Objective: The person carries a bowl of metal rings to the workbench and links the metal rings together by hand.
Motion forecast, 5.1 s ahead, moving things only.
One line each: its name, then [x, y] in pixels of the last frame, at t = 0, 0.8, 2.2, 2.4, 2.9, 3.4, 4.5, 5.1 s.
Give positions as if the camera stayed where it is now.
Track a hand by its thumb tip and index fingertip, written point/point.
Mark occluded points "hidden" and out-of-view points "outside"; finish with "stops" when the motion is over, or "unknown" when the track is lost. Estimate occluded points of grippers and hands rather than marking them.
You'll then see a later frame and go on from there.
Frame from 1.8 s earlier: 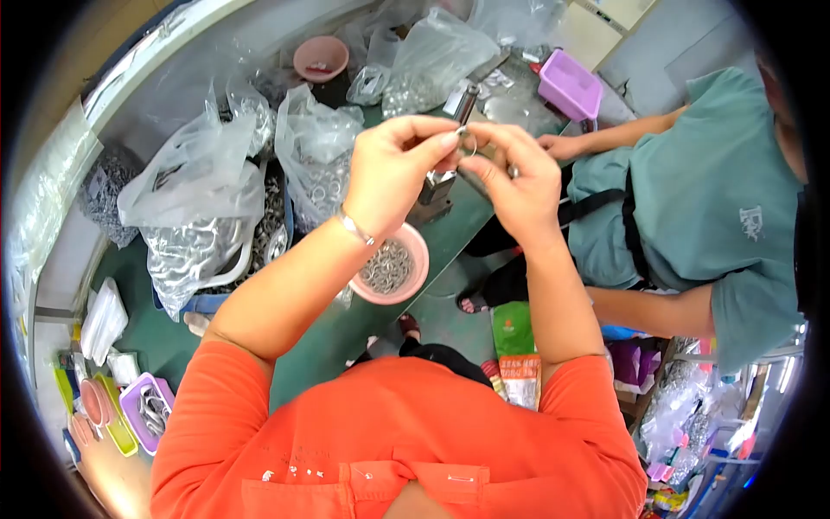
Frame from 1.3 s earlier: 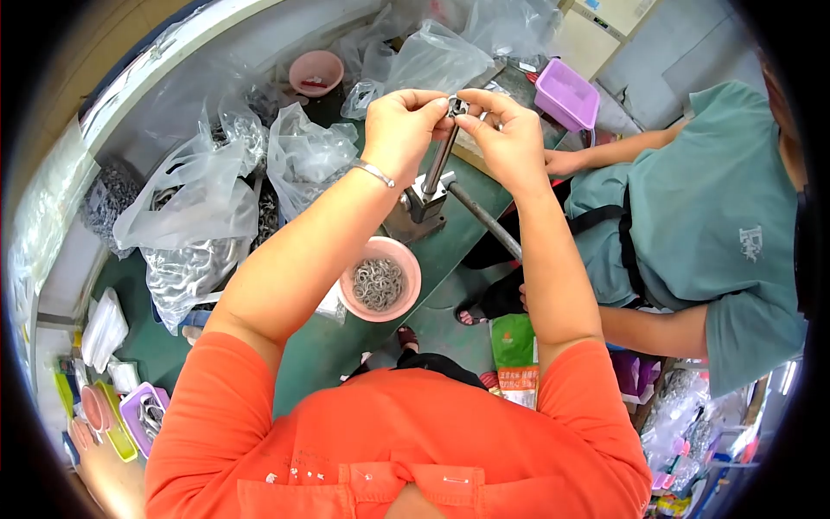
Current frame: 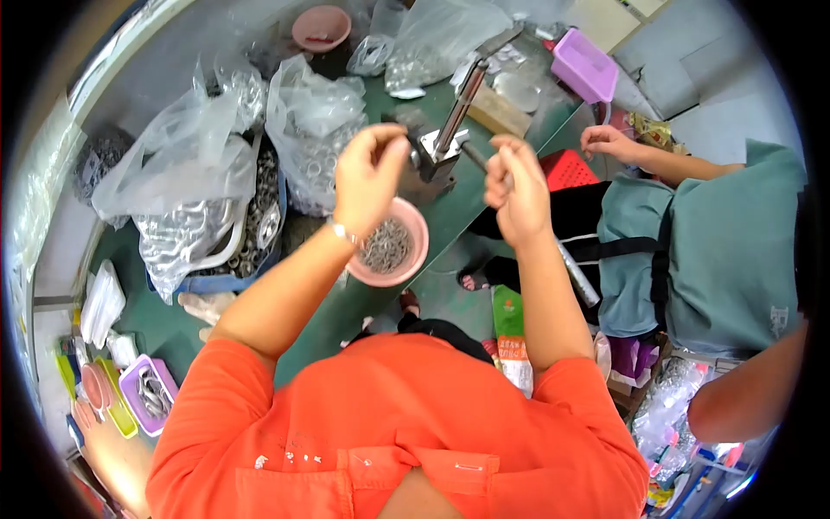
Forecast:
long steel lever of the ring stretcher: [542, 227] [544, 204] [492, 22] [554, 170] [553, 206] [425, 41] [535, 212] [537, 214]
silver band ring: hidden [358, 265] [357, 276] [365, 279] [393, 284] [359, 281] [437, 122] [460, 106]
left hand: [412, 148]/[408, 133] [359, 265]/[358, 259] [358, 277]/[353, 270] [366, 279]/[361, 271] [395, 282]/[392, 275] [361, 280]/[354, 274] [445, 123]/[435, 117] [466, 105]/[454, 98]
right hand: [499, 149]/[489, 142] [584, 222]/[575, 202] [484, 12]/[479, 14] [564, 169]/[563, 168] [591, 223]/[592, 206] [400, 1]/[412, 4] [570, 249]/[583, 224] [568, 249]/[576, 231]

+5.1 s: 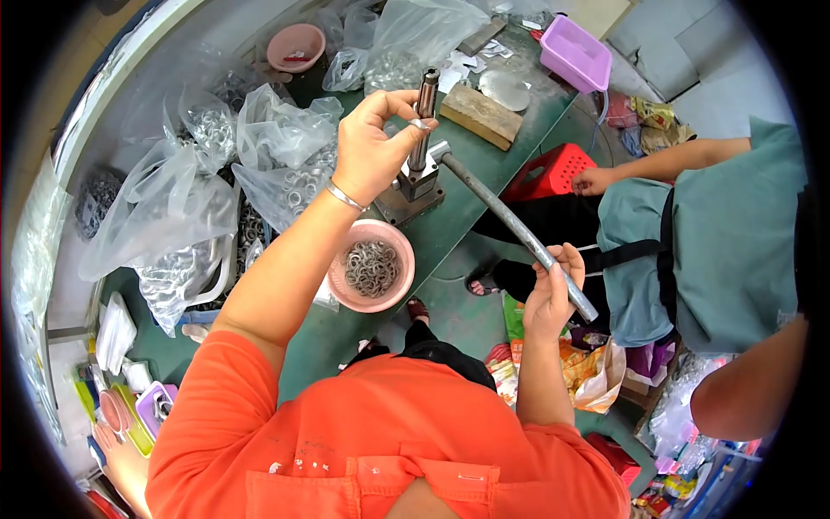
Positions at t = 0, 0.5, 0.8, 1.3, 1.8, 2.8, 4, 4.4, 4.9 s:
long steel lever of the ring stretcher: [521, 231] [535, 207] [454, 59] [392, 73] [514, 90] [529, 233] stops
small silver ring: [424, 114] [424, 118] [426, 118] [426, 118] [426, 118] [426, 114] [443, 205] [444, 231] [469, 233]
silver band ring: [419, 125] [417, 134] [356, 231] [346, 284] [362, 253] [420, 124] [411, 207] [417, 237] [451, 222]
left hand: [425, 122]/[410, 117] [426, 133]/[407, 131] [365, 224]/[352, 225] [352, 277]/[340, 279] [369, 251]/[357, 241] [429, 132]/[418, 106] [425, 197]/[433, 189] [434, 232]/[439, 218] [458, 219]/[460, 222]
right hand: [558, 267]/[567, 246] [601, 216]/[590, 192] outside [348, 37]/[359, 40] [518, 70]/[507, 65] [455, 173]/[463, 151] [474, 205]/[454, 194] [454, 245]/[453, 232] [492, 235]/[475, 234]

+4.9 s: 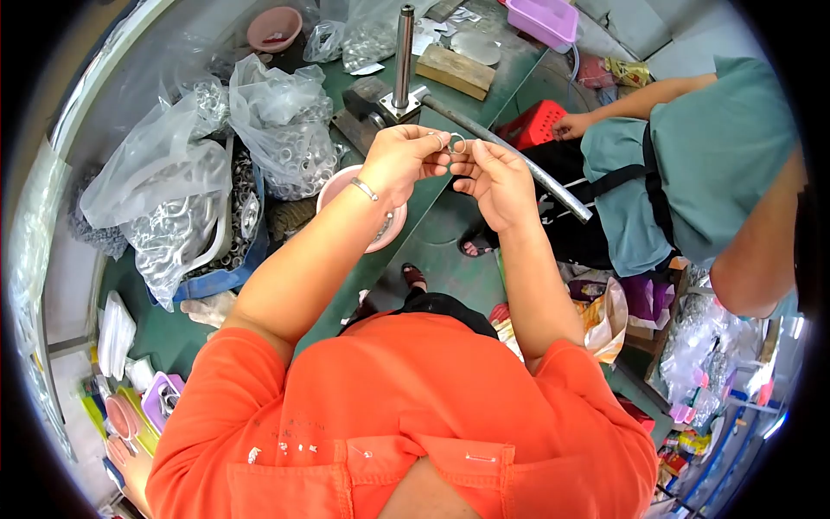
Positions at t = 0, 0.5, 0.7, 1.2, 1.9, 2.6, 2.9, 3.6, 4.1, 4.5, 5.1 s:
small silver ring: [455, 145] [462, 153] [469, 149] [450, 160] [433, 161] hidden hidden hidden hidden hidden hidden
small silver ring: hidden hidden hidden hidden hidden hidden hidden [387, 155] [419, 141] [459, 210] hidden
silver band ring: [437, 139] hidden hidden hidden [412, 163] [337, 199] [320, 213] [369, 155] [400, 140] [340, 186] [310, 239]
left hand: [444, 134]/[445, 139] [465, 151]/[467, 145] [470, 148]/[470, 142] [443, 147]/[453, 148] [422, 157]/[431, 154] [339, 199]/[337, 194] [324, 211]/[323, 206] [369, 153]/[369, 148] [402, 135]/[402, 128] [340, 182]/[340, 176] [311, 235]/[310, 231]
right hand: [476, 142]/[461, 145] [478, 150]/[468, 156] [472, 158]/[472, 155] [461, 158]/[449, 159] [443, 161]/[436, 162] [380, 201]/[380, 197] [375, 204]/[377, 201] [398, 160]/[394, 152] [434, 148]/[428, 139] [450, 183]/[441, 178] [372, 207]/[368, 202]

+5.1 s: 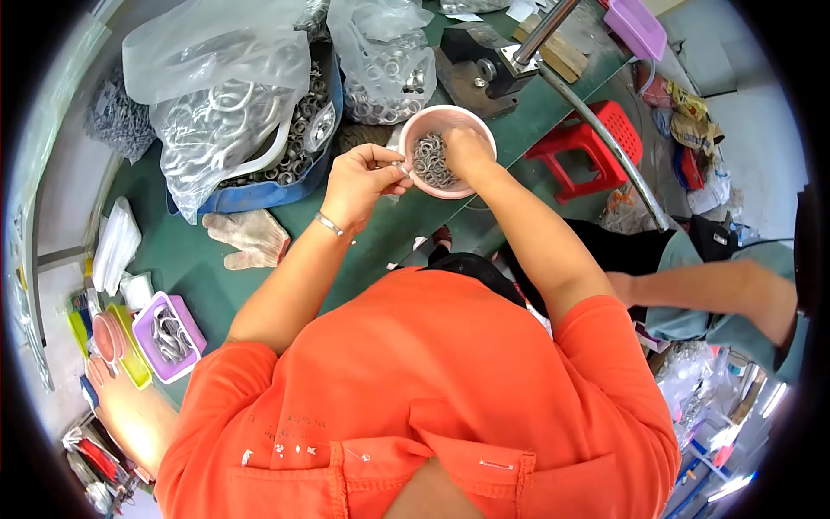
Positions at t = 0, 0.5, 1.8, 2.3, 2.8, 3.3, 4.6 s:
long steel lever of the ring stretcher: [612, 145] [612, 145] [612, 145] [612, 145] [612, 145] [612, 145] outside
small silver ring: hidden [453, 158] outside outside [568, 5] stops
silver band ring: [401, 169] [438, 156] outside outside outside [531, 18] [459, 154]
left hand: [404, 164]/[402, 160] [440, 151]/[439, 149] outside outside outside [536, 13]/outside [465, 148]/[457, 142]
right hand: [454, 153]/[449, 147] [467, 165]/[468, 154] outside outside [575, 14]/[573, 4] [567, 193]/[574, 179] outside

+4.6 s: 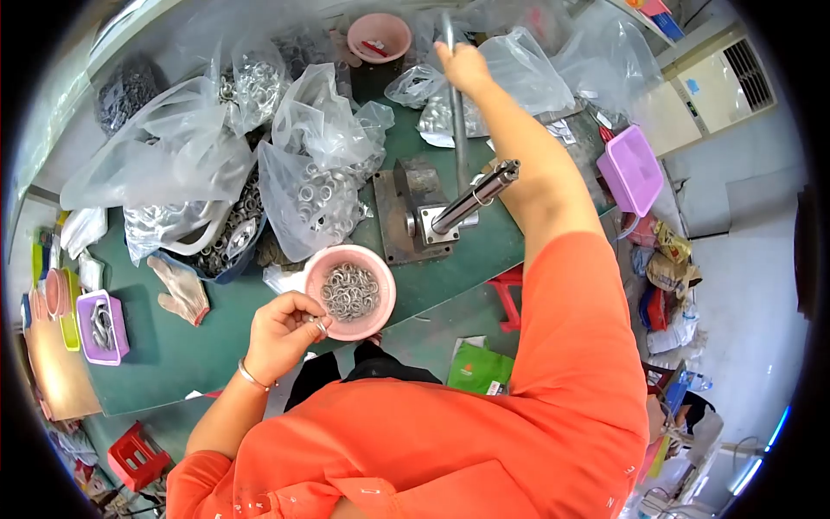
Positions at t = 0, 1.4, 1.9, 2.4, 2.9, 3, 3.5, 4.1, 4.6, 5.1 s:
long steel lever of the ring stretcher: [456, 104] [454, 108] [505, 321] [494, 114] [509, 106] [580, 194] [507, 323] [477, 108] [483, 102] [496, 338]
silver band ring: [318, 326] [302, 317] [375, 263] [341, 271] [327, 271] [340, 267] [446, 165] [346, 223] [335, 245] [371, 259]
left hand: [326, 321]/[321, 313] [308, 314]/[301, 308] [379, 267]/[374, 254] [346, 271]/[337, 261] [333, 272]/[324, 263] [345, 269]/[335, 259] [458, 168]/[474, 157] [357, 221]/[366, 213] [344, 242]/[352, 233] [376, 260]/[384, 252]
right hand: [437, 46]/[451, 57] [435, 57]/[453, 63] [505, 350]/[518, 335] [492, 54]/[507, 75] [502, 83]/[515, 98] [549, 176]/[545, 191] [526, 352]/[535, 328] [479, 28]/[506, 26] [490, 70]/[493, 85] [491, 345]/[484, 332]

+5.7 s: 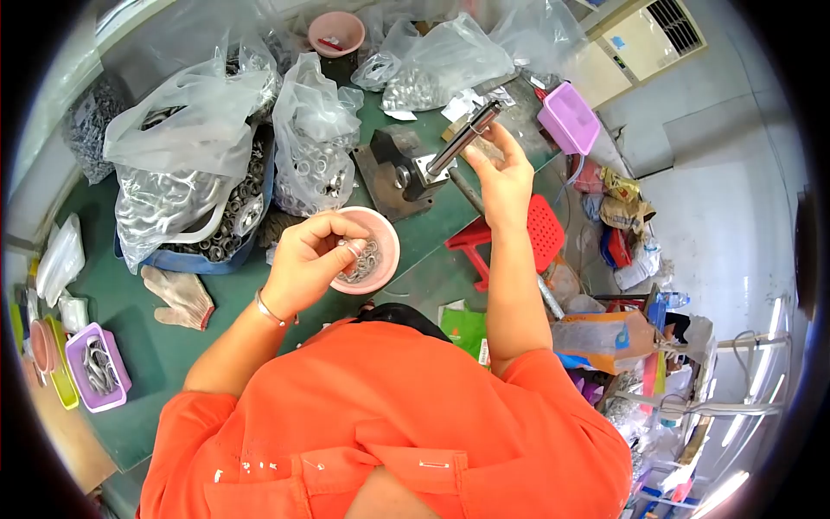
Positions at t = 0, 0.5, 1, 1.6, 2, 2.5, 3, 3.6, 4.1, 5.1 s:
small silver ring: [475, 130] [480, 118] [466, 137] [387, 264] [383, 270] [380, 275] [380, 266] [366, 294] hidden hidden
silver band ring: [351, 248] [347, 245] [360, 242] [370, 268] [365, 271] [363, 271] [360, 267] [352, 296] [292, 274] [312, 288]
left hand: [359, 246]/[363, 239] [354, 242]/[358, 234] [368, 237]/[371, 209] [377, 261]/[383, 257] [369, 264]/[376, 261] [371, 265]/[378, 254] [368, 262]/[373, 250] [361, 291]/[363, 289] [298, 267]/[299, 263] [316, 280]/[320, 264]
right hand: [470, 149]/[491, 125] [477, 130]/[475, 111] [482, 145]/[470, 132] [396, 269]/[397, 255] [394, 279]/[392, 264] [398, 278]/[398, 270] [393, 275]/[385, 269] [377, 296]/[369, 297] [376, 253]/[370, 244] [341, 266]/[340, 264]

